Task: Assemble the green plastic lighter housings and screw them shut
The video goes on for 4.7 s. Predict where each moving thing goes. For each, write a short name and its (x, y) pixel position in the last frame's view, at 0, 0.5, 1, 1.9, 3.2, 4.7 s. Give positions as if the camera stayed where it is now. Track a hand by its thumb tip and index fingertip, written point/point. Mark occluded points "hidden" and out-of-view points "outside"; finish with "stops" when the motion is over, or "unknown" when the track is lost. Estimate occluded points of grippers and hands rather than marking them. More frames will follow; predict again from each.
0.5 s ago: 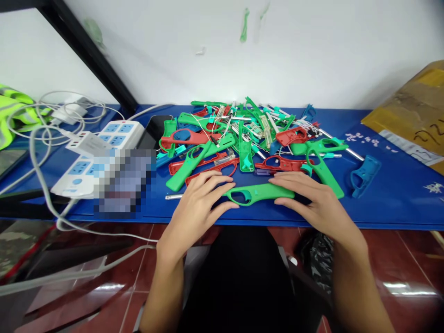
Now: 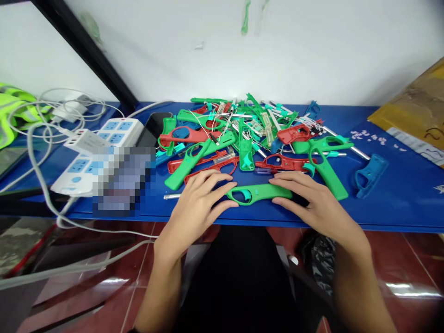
green lighter with metal nozzle: (239, 195) (238, 195) (237, 194) (250, 196) (258, 187) (250, 196)
green lighter housing cover half: (260, 192) (258, 192) (257, 192) (261, 193) (267, 187) (262, 195)
left hand: (236, 202)/(238, 186) (236, 203)/(234, 186) (237, 202)/(235, 188) (246, 192)/(245, 191) (248, 192)/(253, 184) (239, 200)/(253, 188)
right hand: (275, 198)/(267, 182) (274, 198)/(267, 183) (272, 198)/(264, 184) (286, 213)/(275, 193) (279, 200)/(271, 187) (276, 205)/(264, 189)

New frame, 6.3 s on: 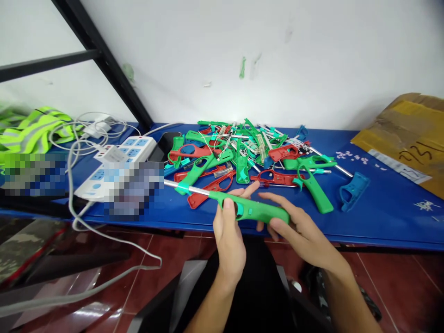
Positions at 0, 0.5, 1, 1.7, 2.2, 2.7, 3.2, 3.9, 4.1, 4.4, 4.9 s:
green lighter with metal nozzle: (238, 205) (224, 209) (237, 204) (238, 212) (198, 234) (169, 216) (192, 181) (199, 182) (205, 180) (209, 178) (220, 179)
left hand: (228, 195)/(242, 192) (223, 202)/(233, 205) (179, 192)/(207, 166) (223, 192)/(237, 188) (210, 225)/(213, 206) (166, 217)/(185, 202) (188, 171)/(201, 177) (198, 172)/(208, 170) (206, 176)/(210, 170) (209, 173)/(215, 168) (220, 172)/(230, 169)
right hand: (266, 220)/(255, 196) (249, 236)/(246, 242) (246, 238)/(245, 246) (244, 239)/(249, 251) (233, 262)/(221, 225) (427, 215)/(431, 216) (426, 218)/(437, 222) (328, 181)/(330, 183) (258, 189)/(257, 190) (234, 206)/(231, 208) (226, 222)/(227, 224)

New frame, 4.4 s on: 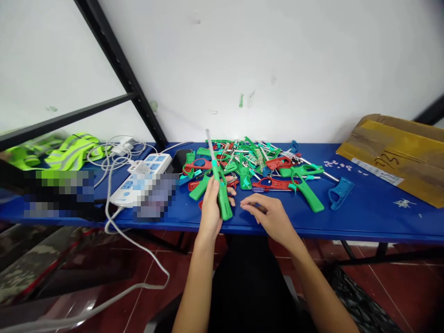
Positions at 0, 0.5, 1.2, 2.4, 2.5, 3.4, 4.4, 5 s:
green lighter with metal nozzle: (220, 182) (229, 183) (222, 183) (218, 183) (218, 182) (224, 184) stops
left hand: (220, 177)/(224, 175) (229, 176)/(236, 175) (220, 178)/(228, 173) (214, 175)/(224, 177) (216, 176)/(224, 177) (223, 175)/(229, 180) stops
right hand: (241, 205)/(238, 208) (235, 217)/(235, 220) (239, 213)/(239, 216) (258, 191)/(253, 188) (258, 190)/(253, 187) (263, 193)/(283, 173) (263, 192)/(275, 178) (263, 194)/(274, 183)

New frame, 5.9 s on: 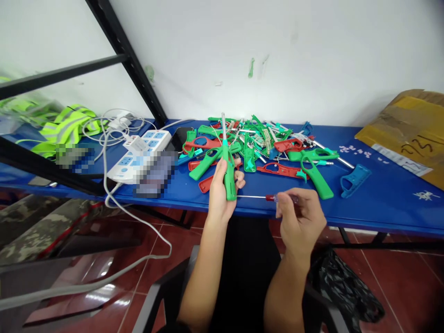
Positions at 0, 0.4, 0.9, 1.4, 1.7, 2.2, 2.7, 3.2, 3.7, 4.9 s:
green lighter with metal nozzle: (228, 165) (234, 163) (233, 163) (239, 163) (240, 163) (240, 163) (240, 163) (237, 162) stops
small screwdriver with purple and red handle: (271, 198) (271, 197) (269, 204) (271, 209) (272, 209) (271, 208) (270, 208) (268, 207) (266, 206) (269, 204)
left hand: (228, 155)/(232, 158) (237, 157)/(240, 158) (236, 157)/(241, 159) (244, 161)/(243, 153) (246, 163)/(245, 154) (246, 162)/(245, 153) (246, 161)/(246, 155) (243, 160)/(244, 157) (238, 157)/(240, 157) (238, 159)/(241, 156)
right hand: (278, 190)/(278, 193) (287, 193)/(275, 184) (279, 202)/(273, 211) (277, 207)/(273, 213) (277, 210)/(273, 211) (278, 206)/(275, 216) (273, 207)/(274, 216) (272, 208)/(271, 214) (267, 204)/(267, 209) (267, 204)/(266, 203)

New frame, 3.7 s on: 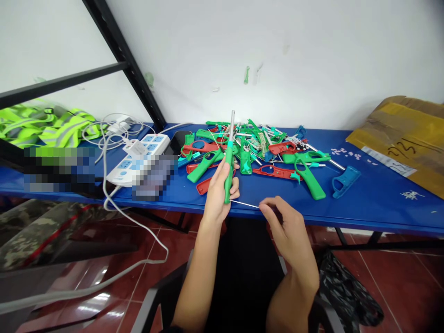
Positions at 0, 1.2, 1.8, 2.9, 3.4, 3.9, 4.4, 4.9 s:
green lighter with metal nozzle: (229, 165) (230, 164) (229, 164) (232, 165) (233, 164) (242, 163) (232, 165) (231, 176)
small screwdriver with purple and red handle: (261, 207) (264, 205) (264, 206) (264, 207) (263, 202) (250, 212) (275, 190) (265, 185)
left hand: (234, 161)/(235, 161) (234, 162)/(236, 160) (231, 162)/(236, 160) (235, 162)/(239, 159) (236, 163)/(239, 161) (242, 168)/(245, 158) (236, 165)/(238, 156) (243, 178)/(229, 166)
right hand: (262, 206)/(262, 211) (262, 206)/(261, 204) (263, 206)/(265, 204) (262, 201)/(266, 212) (257, 209)/(261, 205) (248, 212)/(253, 228) (276, 197)/(270, 200) (266, 185)/(263, 180)

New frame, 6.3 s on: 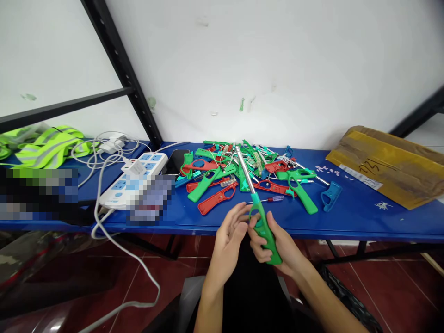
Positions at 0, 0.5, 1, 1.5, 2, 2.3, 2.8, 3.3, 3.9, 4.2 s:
green lighter with metal nozzle: (259, 213) (278, 207) (287, 207) (286, 206) (383, 163) (426, 150) hidden hidden hidden hidden
left hand: (248, 219)/(247, 204) (251, 233)/(248, 203) (247, 225)/(239, 204) (247, 222)/(241, 204) (248, 222)/(244, 204) (252, 224)/(248, 206) (258, 227)/(268, 219) (254, 224)/(267, 221) (251, 161)/(251, 161) (248, 147)/(245, 149)
right hand: (266, 210)/(250, 229) (278, 222)/(265, 220) (276, 215)/(273, 231) (276, 213)/(274, 231) (375, 166)/(381, 175) (431, 138)/outside (294, 166)/(291, 162) (251, 175)/(245, 172) (264, 160)/(258, 154) (294, 179)/(297, 178)

